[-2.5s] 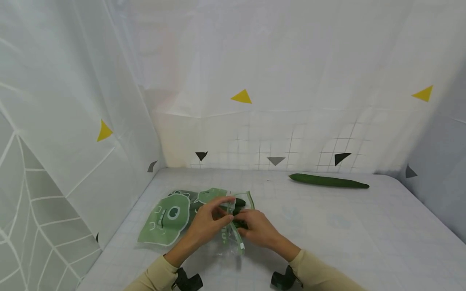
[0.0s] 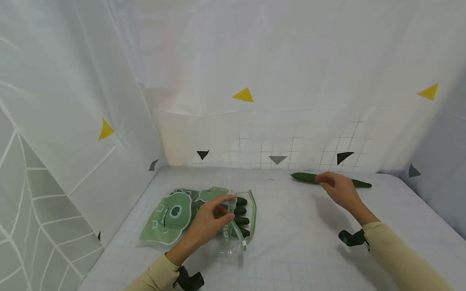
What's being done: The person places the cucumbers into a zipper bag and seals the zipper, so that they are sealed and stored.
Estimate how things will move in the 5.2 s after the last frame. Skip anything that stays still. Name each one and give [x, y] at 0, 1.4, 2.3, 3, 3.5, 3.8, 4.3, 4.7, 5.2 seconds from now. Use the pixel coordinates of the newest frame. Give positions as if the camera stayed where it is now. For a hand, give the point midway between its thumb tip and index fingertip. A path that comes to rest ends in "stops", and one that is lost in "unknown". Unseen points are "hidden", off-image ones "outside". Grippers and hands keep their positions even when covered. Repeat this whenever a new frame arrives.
dark green cucumber: [331, 180] [331, 181] [330, 181] [329, 179] [323, 179] [319, 180] [311, 185] [306, 190] [300, 200]
right hand: [324, 181] [353, 186] [357, 191] [357, 191] [350, 191] [347, 193] [341, 196] [337, 199] [332, 205]

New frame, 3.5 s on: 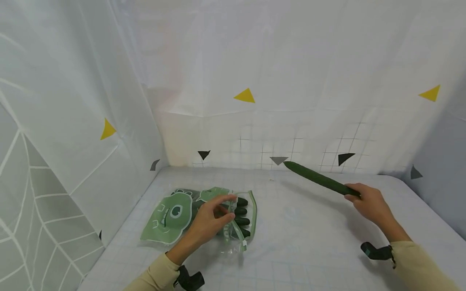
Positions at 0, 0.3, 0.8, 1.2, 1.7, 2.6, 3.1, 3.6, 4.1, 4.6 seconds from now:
dark green cucumber: [324, 180] [320, 181] [312, 186] [307, 191] [301, 200] [281, 209] [267, 213] [253, 215] [243, 218] [238, 220]
right hand: [351, 192] [348, 194] [342, 197] [338, 200] [333, 206] [310, 214] [297, 217] [283, 220] [273, 221] [263, 223]

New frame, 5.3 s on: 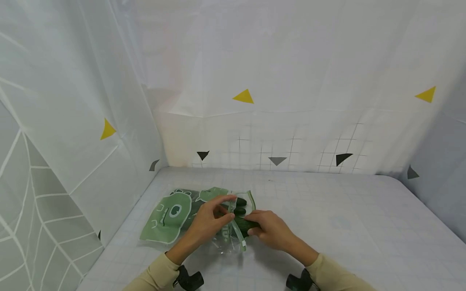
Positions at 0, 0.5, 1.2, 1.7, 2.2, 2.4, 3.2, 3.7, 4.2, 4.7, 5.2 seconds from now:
dark green cucumber: [238, 222] [239, 224] [241, 228] [242, 232] [239, 232] [238, 233] [223, 236] [218, 238] hidden hidden hidden
left hand: [241, 206] [241, 206] [241, 207] [240, 207] [240, 206] [240, 206] [240, 206] [240, 207] [246, 217] [249, 233] [248, 262]
right hand: [249, 226] [243, 226] [246, 232] [252, 234] [244, 230] [241, 230] [233, 235] [241, 223] [255, 199] [257, 201] [259, 204]

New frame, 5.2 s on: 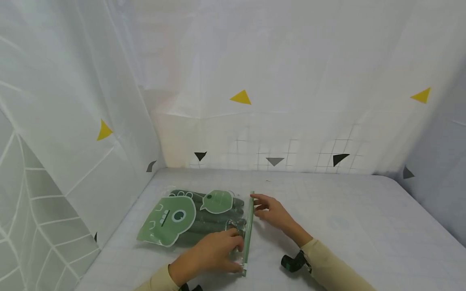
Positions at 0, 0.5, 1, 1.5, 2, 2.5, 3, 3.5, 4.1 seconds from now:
left hand: [247, 262] [241, 276] [243, 271] [242, 270] [242, 269] [242, 267] stops
right hand: [258, 205] [251, 248] [248, 257] [247, 258] [248, 256] [249, 253] [249, 248] [249, 241] [251, 236]

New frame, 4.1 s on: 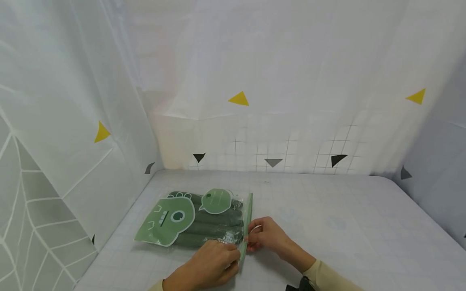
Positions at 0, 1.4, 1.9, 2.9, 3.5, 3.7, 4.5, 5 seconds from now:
right hand: [250, 237] [252, 223] [253, 217] [255, 207] [255, 204] [255, 204] [256, 197] [256, 194]

